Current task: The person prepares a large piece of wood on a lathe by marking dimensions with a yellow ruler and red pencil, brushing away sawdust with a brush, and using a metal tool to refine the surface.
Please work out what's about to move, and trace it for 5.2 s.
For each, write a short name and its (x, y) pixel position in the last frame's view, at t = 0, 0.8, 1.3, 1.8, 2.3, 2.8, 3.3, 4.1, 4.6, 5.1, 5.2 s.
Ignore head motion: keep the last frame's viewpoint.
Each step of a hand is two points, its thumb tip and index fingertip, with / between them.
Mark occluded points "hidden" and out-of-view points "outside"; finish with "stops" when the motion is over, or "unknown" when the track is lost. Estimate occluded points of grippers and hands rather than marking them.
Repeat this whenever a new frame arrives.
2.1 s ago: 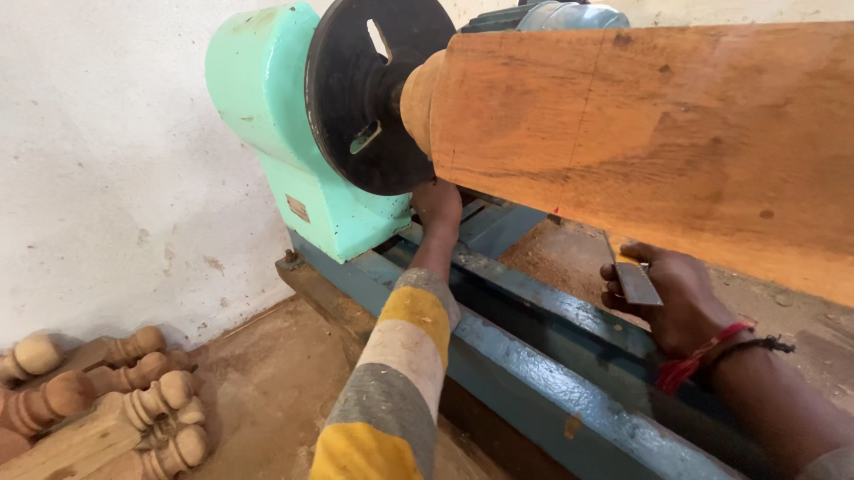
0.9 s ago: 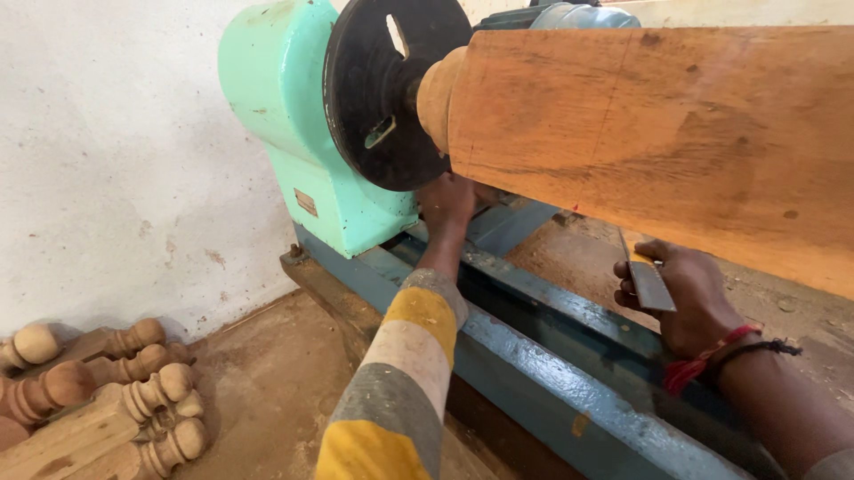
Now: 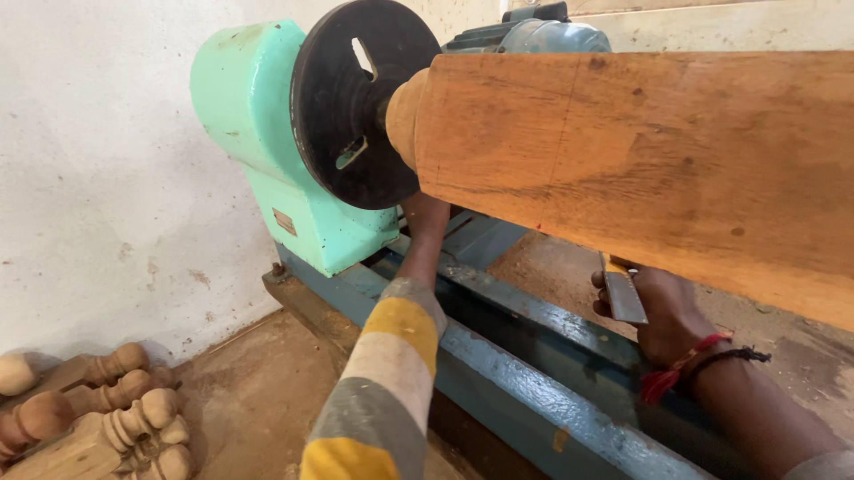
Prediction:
yellow flat metal blade: (615, 269) (614, 269) (619, 264) (608, 272) (612, 265) (614, 261) (608, 256) (626, 254) (633, 250) (666, 276) (691, 290)
red-handled paintbrush: hidden hidden (521, 232) (405, 283) (480, 314) (373, 317) (369, 326) (278, 273) (289, 294) (312, 332) (338, 345)
left hand: (437, 167)/(442, 171) (487, 184)/(486, 182) (522, 204)/(516, 189) (416, 264)/(403, 258) (482, 275)/(491, 278) (369, 310)/(380, 312) (370, 326)/(386, 327) (276, 258)/(278, 258) (296, 282)/(299, 274) (324, 325)/(334, 319) (346, 337)/(353, 333)
right hand: (629, 259)/(618, 253) (633, 251)/(616, 254) (637, 257)/(623, 251) (637, 253)/(621, 249) (638, 241)/(620, 244) (631, 252)/(615, 247) (615, 263)/(609, 245) (625, 243)/(618, 256) (617, 247)/(613, 270) (658, 265)/(643, 278) (673, 285)/(654, 298)

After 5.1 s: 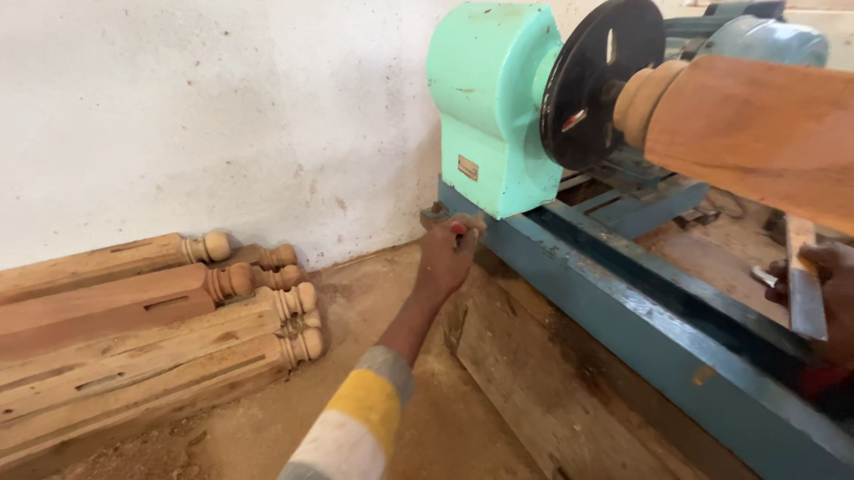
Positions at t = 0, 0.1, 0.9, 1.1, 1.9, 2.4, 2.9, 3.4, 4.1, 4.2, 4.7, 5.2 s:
yellow flat metal blade: (803, 265) (833, 277) (806, 330) (803, 324) outside outside outside outside outside outside outside outside
red-handled paintbrush: (466, 233) (485, 249) (586, 297) (629, 351) (845, 465) outside outside outside hidden hidden outside hidden
left hand: (478, 229)/(484, 228) (494, 243)/(498, 242) (597, 304)/(600, 306) (638, 364)/(640, 361) outside outside outside outside outside outside outside outside
right hand: (798, 253)/(774, 264) (815, 269)/(787, 279) (828, 310)/(794, 305) (824, 306)/(789, 300) outside outside outside outside unknown

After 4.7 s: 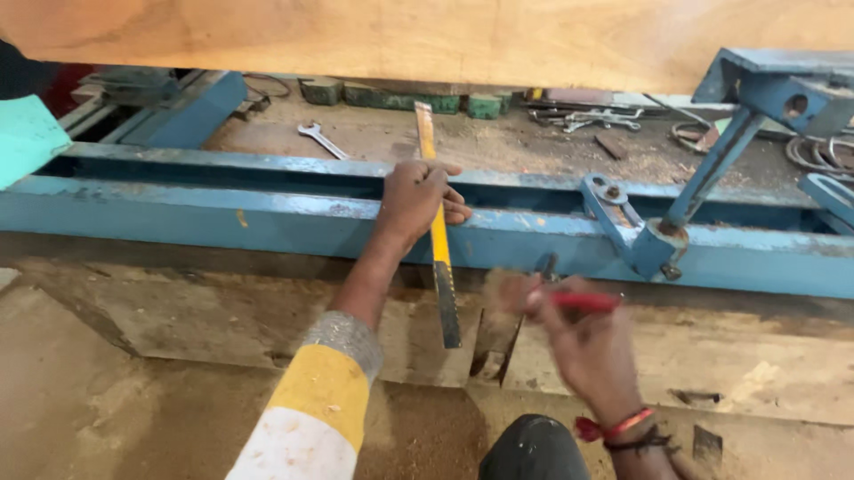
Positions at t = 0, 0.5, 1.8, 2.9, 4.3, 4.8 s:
yellow flat metal blade: (439, 233) (435, 240) (334, 306) (340, 286) (351, 301) (351, 306)
red-handled paintbrush: (550, 297) (631, 242) (531, 129) (181, 171) (489, 165) (491, 187)
left hand: (440, 173)/(458, 170) (435, 182)/(417, 140) (293, 236)/(292, 239) (313, 250)/(310, 250) (303, 255)/(306, 263) (313, 256)/(314, 265)
right hand: (543, 298)/(552, 303) (604, 250)/(608, 247) (525, 134)/(532, 137) (185, 183)/(181, 180) (485, 188)/(498, 183) (475, 199)/(485, 198)

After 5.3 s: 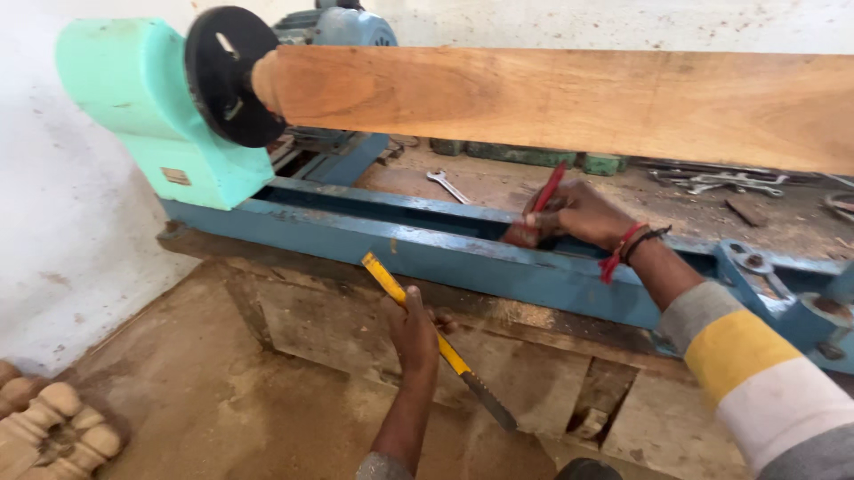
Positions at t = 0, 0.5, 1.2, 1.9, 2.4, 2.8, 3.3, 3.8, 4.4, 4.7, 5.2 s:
yellow flat metal blade: (440, 344) (433, 351) (434, 353) (414, 344) (413, 348) (412, 347) (396, 339) (405, 341) (406, 343) (399, 338) (374, 294)
red-handled paintbrush: (536, 211) (486, 203) (439, 205) (396, 197) (368, 203) (342, 187) (296, 194) (379, 187) (445, 195) (495, 206) (568, 212)
left hand: (414, 287)/(418, 297) (419, 293)/(413, 314) (419, 299)/(387, 312) (394, 291)/(358, 305) (395, 290)/(359, 307) (395, 294)/(357, 314) (391, 295)/(357, 313) (394, 291)/(359, 312) (395, 288)/(368, 302) (390, 288)/(361, 313) (377, 288)/(371, 315)
right hand: (529, 223)/(525, 221) (479, 217)/(478, 215) (432, 221)/(437, 217) (388, 206)/(391, 210) (362, 215)/(374, 210) (332, 201)/(336, 202) (289, 209)/(289, 207) (373, 196)/(375, 201) (442, 206)/(446, 207) (487, 221)/(502, 226) (556, 230)/(557, 230)

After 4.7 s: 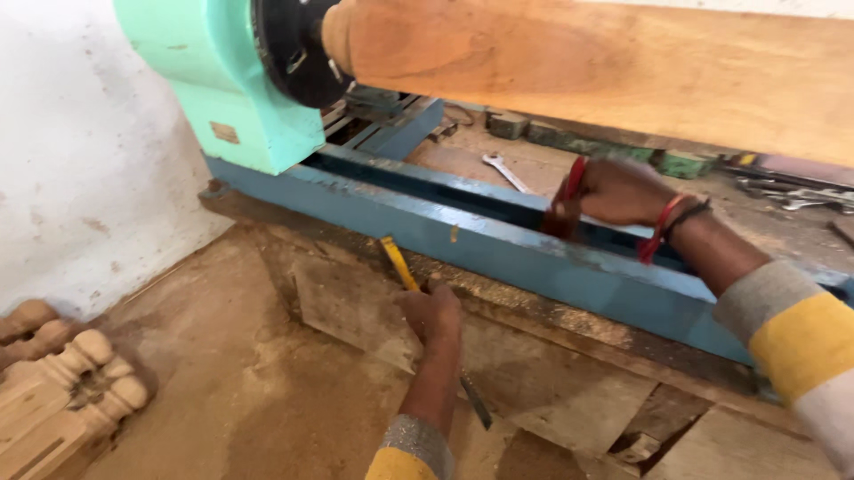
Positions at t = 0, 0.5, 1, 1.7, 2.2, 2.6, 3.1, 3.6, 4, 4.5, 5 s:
yellow flat metal blade: (436, 331) (417, 281) (425, 286) (417, 284) (416, 292) (412, 289) (405, 285) (409, 282) (394, 282) (337, 312) (270, 258)
red-handled paintbrush: (568, 200) (660, 215) (775, 256) (722, 212) (673, 219) (779, 245) (653, 358) (592, 340) (674, 246) (664, 249) (669, 252)
left hand: (433, 277)/(398, 299) (422, 275)/(411, 303) (424, 258)/(405, 273) (411, 254)/(382, 279) (405, 262)/(383, 278) (404, 260)/(377, 281) (404, 258)/(381, 276) (405, 256)/(380, 274) (398, 256)/(375, 279) (338, 258)/(332, 267) (286, 244)/(274, 244)
right hand: (557, 216)/(572, 223) (643, 234)/(640, 234) (766, 278)/(785, 287) (701, 228)/(703, 234) (662, 235)/(660, 239) (768, 252)/(767, 240) (658, 362)/(648, 348) (601, 348)/(591, 332) (693, 223)/(700, 243) (681, 226)/(679, 239) (676, 213)/(678, 236)

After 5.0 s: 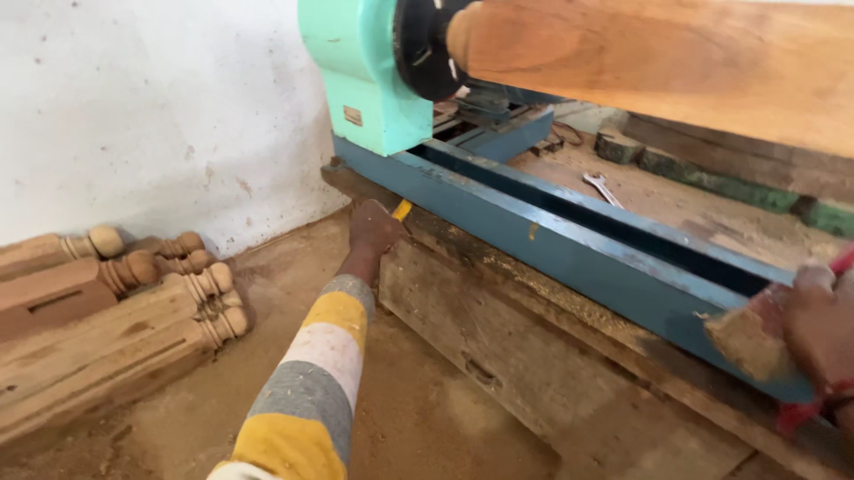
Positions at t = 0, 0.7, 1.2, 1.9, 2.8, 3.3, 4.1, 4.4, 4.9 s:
yellow flat metal blade: (380, 233) (388, 250) (410, 259) (397, 268) (372, 252) (401, 257) (405, 262) stops
red-handled paintbrush: (787, 307) (625, 261) stops
left hand: (396, 224)/(386, 223) (418, 226)/(413, 227) (441, 233)/(443, 232) (423, 266)/(420, 271) (404, 233)/(396, 236) (431, 244)/(415, 246) (431, 254)/(418, 254) (425, 261)/(411, 259) (433, 260)/(419, 261)
right hand: (803, 265)/(802, 293) (605, 232)/(620, 260) (608, 230)/(620, 262) (606, 232)/(620, 257) (605, 231)/(618, 253) (603, 230)/(618, 257) (604, 232)/(617, 258) (606, 230)/(623, 258) (609, 232)/(622, 265)

